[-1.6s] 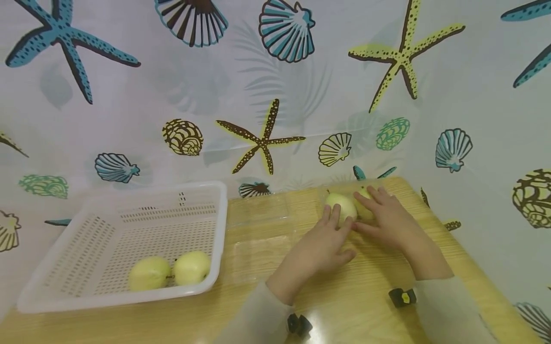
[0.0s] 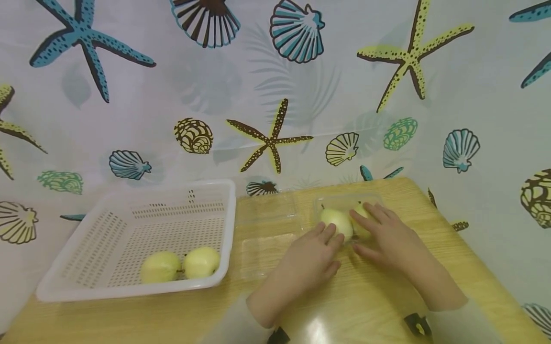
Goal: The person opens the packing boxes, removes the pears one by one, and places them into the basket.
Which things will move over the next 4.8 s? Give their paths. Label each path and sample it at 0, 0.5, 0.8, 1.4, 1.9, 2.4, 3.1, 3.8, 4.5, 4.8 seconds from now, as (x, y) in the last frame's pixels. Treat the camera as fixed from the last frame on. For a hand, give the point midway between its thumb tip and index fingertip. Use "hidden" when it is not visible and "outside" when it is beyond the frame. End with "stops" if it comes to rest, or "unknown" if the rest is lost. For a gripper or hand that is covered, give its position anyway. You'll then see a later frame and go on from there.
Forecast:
clear plastic clamshell box: (351, 220) (350, 229) (348, 237) (348, 244) stops
yellow pear: (336, 225) (335, 235) (335, 245) stops
yellow pear: (365, 220) (364, 230) (362, 239) stops
left hand: (339, 245) (338, 250) (345, 254) (350, 246) (348, 243) (346, 240) stops
right hand: (350, 226) (350, 235) (349, 247) (345, 243) (346, 239) (344, 238) unknown

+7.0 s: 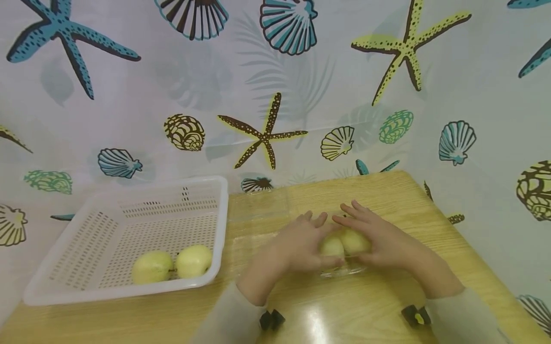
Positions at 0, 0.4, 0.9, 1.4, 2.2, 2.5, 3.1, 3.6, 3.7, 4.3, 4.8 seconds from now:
clear plastic clamshell box: (342, 244) (341, 245) (343, 246) (342, 243) (342, 243) (343, 244) (342, 241) (341, 236) (341, 236) (339, 231) (339, 229)
left hand: (343, 236) (339, 236) (330, 230) (331, 229) (330, 217) (327, 213) (319, 203) (308, 192) (307, 192) (297, 183) (294, 183)
right hand: (341, 232) (342, 233) (341, 232) (343, 227) (353, 213) (354, 209) (357, 200) (360, 195) (360, 195) (363, 192) (356, 198)

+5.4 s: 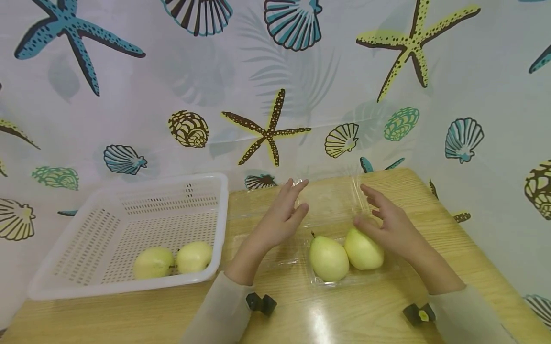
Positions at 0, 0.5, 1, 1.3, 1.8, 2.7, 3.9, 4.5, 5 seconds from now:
yellow pear: (329, 259) (329, 259) (329, 259) (330, 260) (332, 258) (331, 253) (287, 222) (234, 212) (205, 207)
left hand: (307, 192) (322, 207) (338, 243) (339, 253) (344, 254) (343, 249) (299, 217) (251, 206) (221, 199)
right hand: (354, 201) (352, 202) (339, 223) (338, 235) stops

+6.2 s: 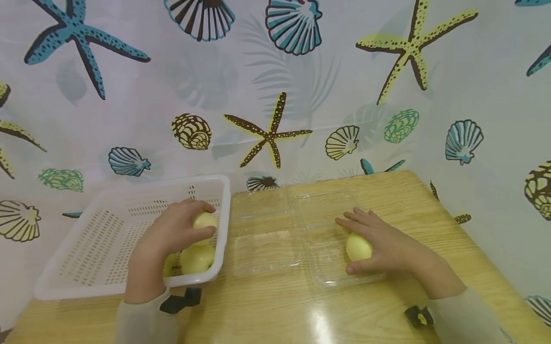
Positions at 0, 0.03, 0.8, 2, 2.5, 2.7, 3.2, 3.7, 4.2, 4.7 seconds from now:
left hand: (218, 218) (218, 218) (222, 218) (220, 221) (220, 219) (221, 218) (223, 221) (221, 224) (223, 227) (239, 222)

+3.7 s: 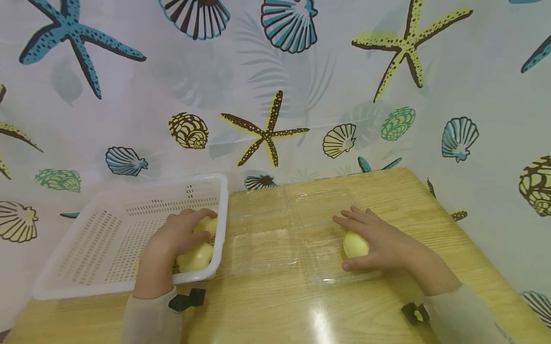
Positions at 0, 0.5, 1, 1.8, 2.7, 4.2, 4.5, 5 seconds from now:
yellow pear: (359, 246) (359, 246) (359, 246) (359, 246) (351, 245) (342, 248) (341, 248) (335, 242)
left hand: (219, 223) (221, 226) (237, 220) (343, 260) (362, 246) (356, 248) (351, 246) (345, 240)

